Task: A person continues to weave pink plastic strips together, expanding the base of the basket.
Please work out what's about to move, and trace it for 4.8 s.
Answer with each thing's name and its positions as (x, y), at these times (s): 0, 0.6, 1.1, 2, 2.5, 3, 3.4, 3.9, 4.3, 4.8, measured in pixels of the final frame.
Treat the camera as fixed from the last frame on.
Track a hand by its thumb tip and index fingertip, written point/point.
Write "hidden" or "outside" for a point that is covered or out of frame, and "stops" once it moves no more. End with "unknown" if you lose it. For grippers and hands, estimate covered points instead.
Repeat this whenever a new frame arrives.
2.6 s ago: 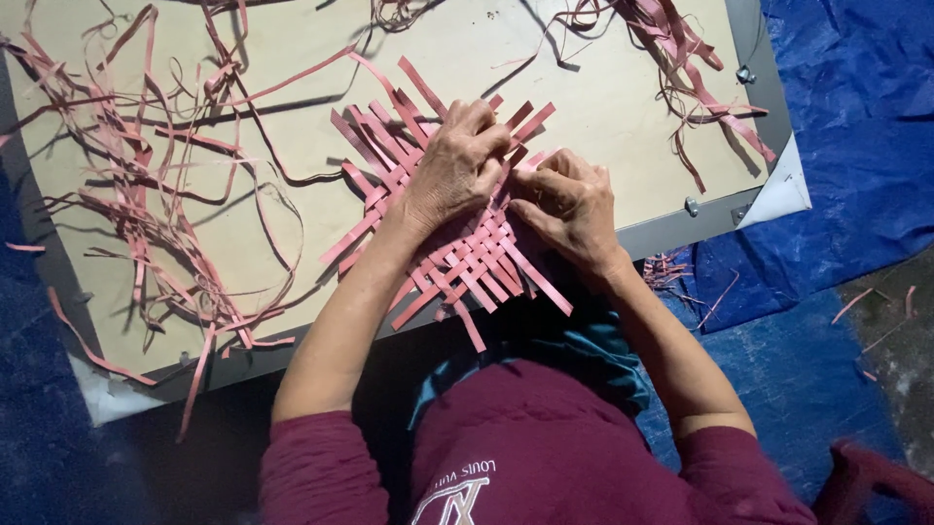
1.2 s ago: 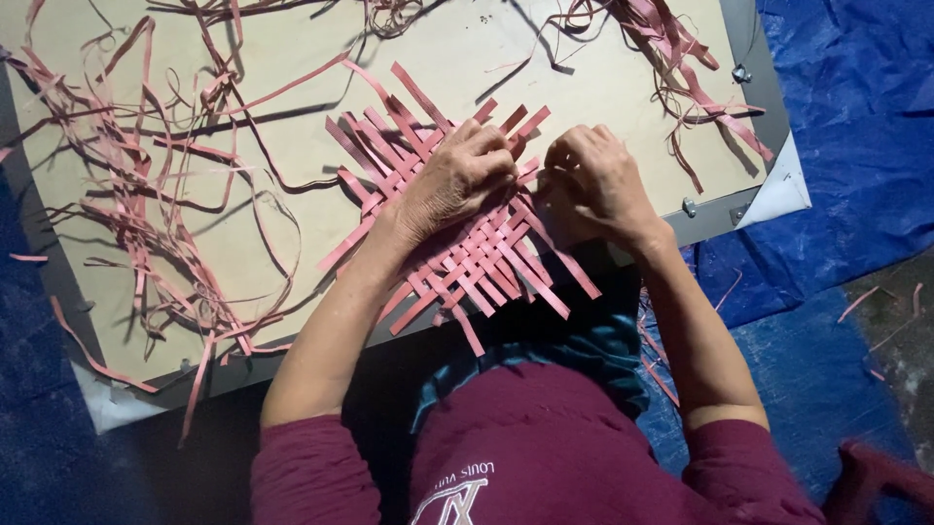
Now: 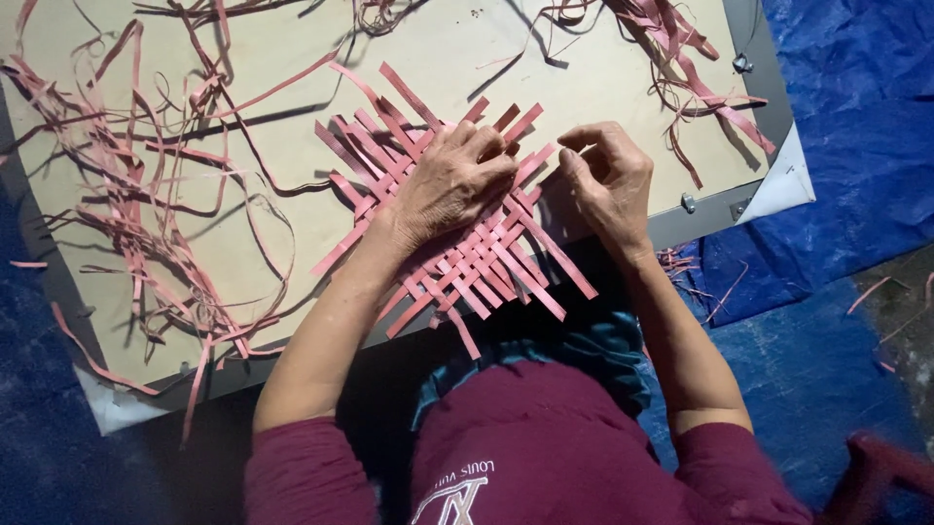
pink woven basket base: (444, 216) (444, 215) (442, 209) (442, 212) (440, 209) (439, 216) (439, 218) (445, 214) (459, 226) (490, 225)
left hand: (512, 183)/(504, 177) (516, 185)/(500, 177) (510, 180)/(509, 172) (539, 259)/(524, 184) (531, 248)/(515, 166) (538, 249)/(521, 162) (500, 211)/(503, 159) (441, 155)/(465, 125) (438, 160)/(443, 142) (432, 201)/(433, 187)
right hand: (561, 148)/(561, 139) (511, 193)/(516, 122) (564, 148)/(563, 120) (536, 196)/(527, 189) (532, 198)/(524, 193) (542, 204)/(526, 195) (538, 211)/(524, 205) (545, 217)/(520, 189) (566, 188)/(541, 178) (550, 182)/(548, 165)

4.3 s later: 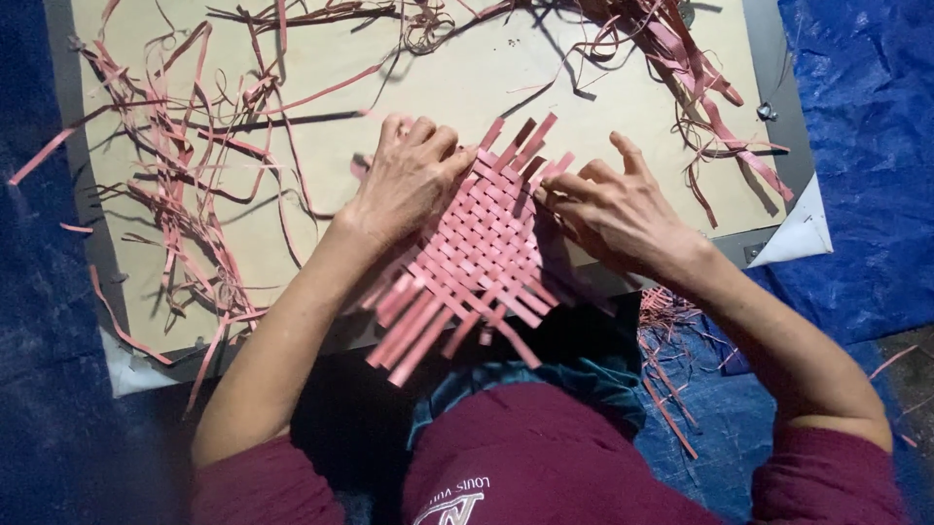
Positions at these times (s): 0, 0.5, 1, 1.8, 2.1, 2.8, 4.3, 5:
pink woven basket base: (471, 233) (501, 235) (502, 238) (509, 245) stops
left hand: (459, 170)/(466, 154) (449, 208)/(451, 195) (455, 188)/(461, 161) (484, 225)/(460, 147) (441, 171)/(415, 104) (444, 181)/(447, 131) (441, 166)/(453, 145) (438, 164)/(454, 147)
right hand: (577, 208)/(554, 196) (562, 201)/(561, 185) (558, 197)/(525, 160) (550, 203)/(527, 175) (552, 202)/(526, 175) (568, 173)/(558, 144) (578, 181)/(555, 157) (546, 195)/(511, 165)

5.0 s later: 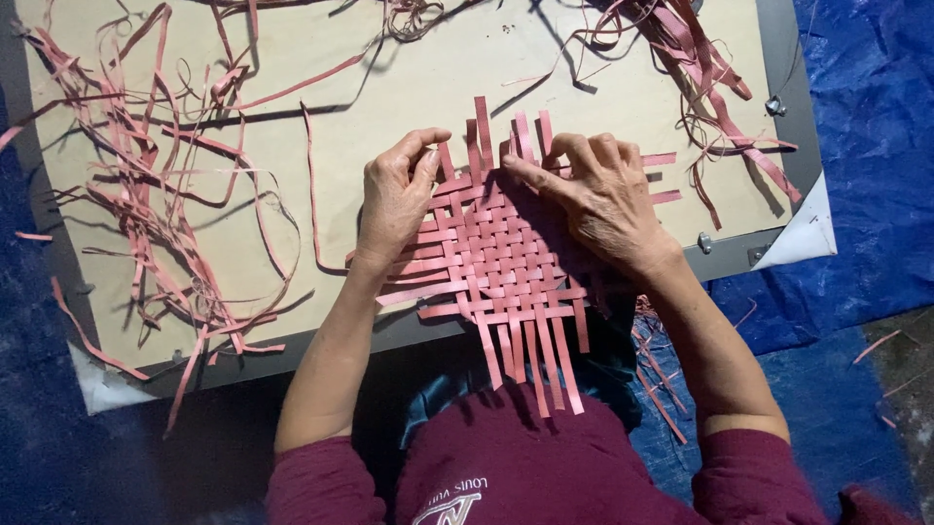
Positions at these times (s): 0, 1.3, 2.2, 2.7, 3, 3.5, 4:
left hand: (433, 157)/(450, 138) (498, 142)/(482, 121) (490, 145)/(478, 146) (491, 137)/(487, 135) (466, 141)/(471, 93) (524, 185)/(541, 167) (540, 165)/(524, 173)
right hand: (548, 189)/(512, 158) (578, 173)/(540, 150) (570, 175)/(529, 151) (583, 140)/(570, 98) (567, 144)/(566, 99) (561, 149)/(556, 121) (554, 156)/(559, 172)

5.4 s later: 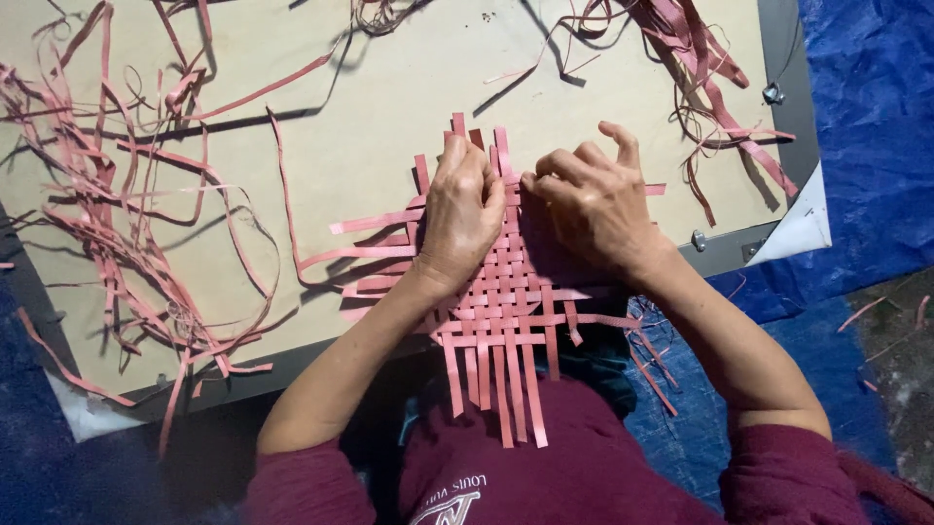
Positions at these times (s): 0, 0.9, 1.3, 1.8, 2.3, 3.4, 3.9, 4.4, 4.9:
pink woven basket base: (492, 265) (488, 271) (486, 273) (483, 274) (479, 273) stops
left hand: (493, 184)/(487, 192) (472, 168)/(498, 135) (469, 167)/(498, 136) (471, 175)/(495, 161) (480, 180)/(490, 181) (478, 186)/(479, 181) (480, 179)/(483, 180) (476, 175)/(481, 172) (404, 168)/(415, 148)
right hand: (545, 173)/(539, 185) (525, 170)/(520, 174) (517, 178)/(512, 182) (511, 179)/(511, 177) (499, 168)/(505, 175) (513, 199)/(509, 182) (509, 203)/(506, 180) (507, 193)/(483, 182) (518, 198)/(486, 179)

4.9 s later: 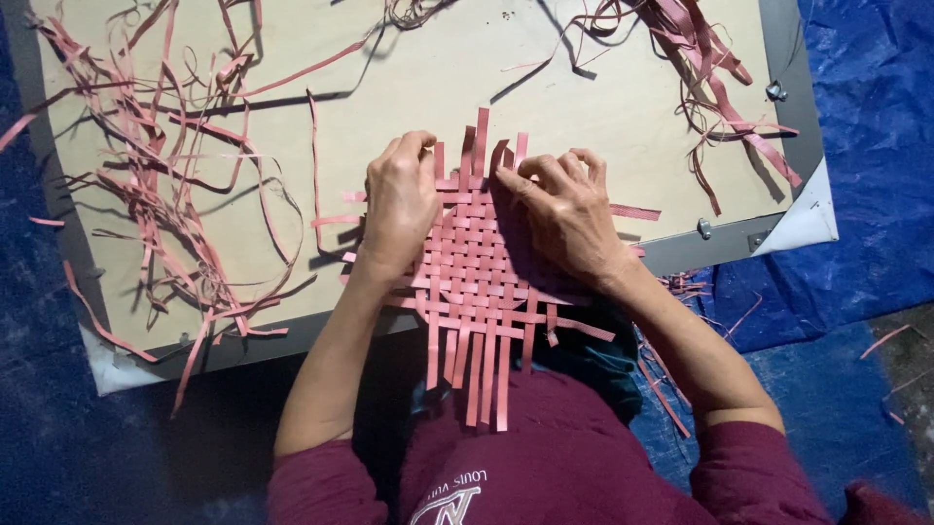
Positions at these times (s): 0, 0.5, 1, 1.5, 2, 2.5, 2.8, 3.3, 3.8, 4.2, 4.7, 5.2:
pink woven basket base: (486, 257) (487, 261) (495, 238) (495, 237) (495, 239) (493, 242) (492, 240) (496, 239) stops
left hand: (427, 160)/(438, 143) (424, 175)/(451, 153) (441, 173)/(450, 133) (437, 168)/(443, 122) (458, 178)/(457, 169) (454, 171)/(457, 124) (450, 174)/(425, 123) (447, 173)/(441, 151) (445, 162)/(452, 151) (436, 157)/(441, 153) (432, 159)/(436, 139) (435, 156)/(440, 135)
right hand: (530, 190)/(501, 171) (539, 192)/(508, 174) (536, 160)/(512, 151) (544, 156)/(514, 146) (513, 193)/(490, 159) (508, 192)/(490, 158) (514, 189)/(497, 157) (528, 170)/(515, 144) (477, 141)/(458, 120) (434, 136)/(444, 135) (417, 121)/(450, 129) (421, 111)/(452, 123)

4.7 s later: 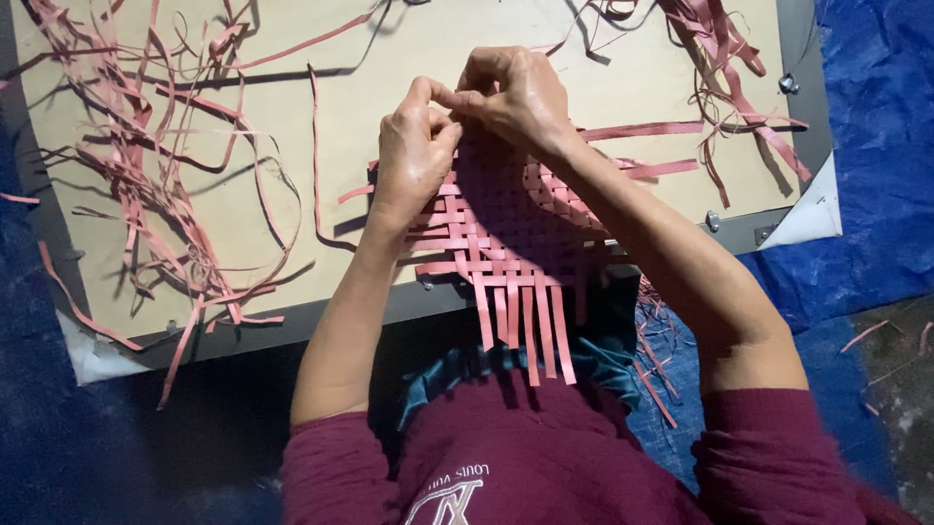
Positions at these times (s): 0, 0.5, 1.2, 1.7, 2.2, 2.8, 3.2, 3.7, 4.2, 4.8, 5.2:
pink woven basket base: (509, 211) (511, 209) (522, 205) (528, 212) (520, 218) (519, 218) (522, 221) (520, 228) (524, 229) (524, 221) (523, 219)
left hand: (446, 131)/(452, 109) (450, 127)/(456, 105) (464, 124)/(451, 66) (485, 141)/(490, 128) (461, 168)/(505, 124) (500, 159)/(522, 142) (514, 156)/(531, 137) (514, 155)/(538, 101) (513, 156)/(545, 98) (520, 134)/(537, 122) (526, 136)/(537, 123)
right hand: (433, 90)/(466, 100) (438, 79)/(469, 93) (603, 106)/(604, 87) (554, 167)/(555, 116) (546, 167)/(541, 125) (548, 162)/(547, 129) (573, 130)/(578, 104) (550, 136)/(568, 129) (568, 133)/(576, 118) (565, 138)/(576, 132) (550, 130)/(573, 140)

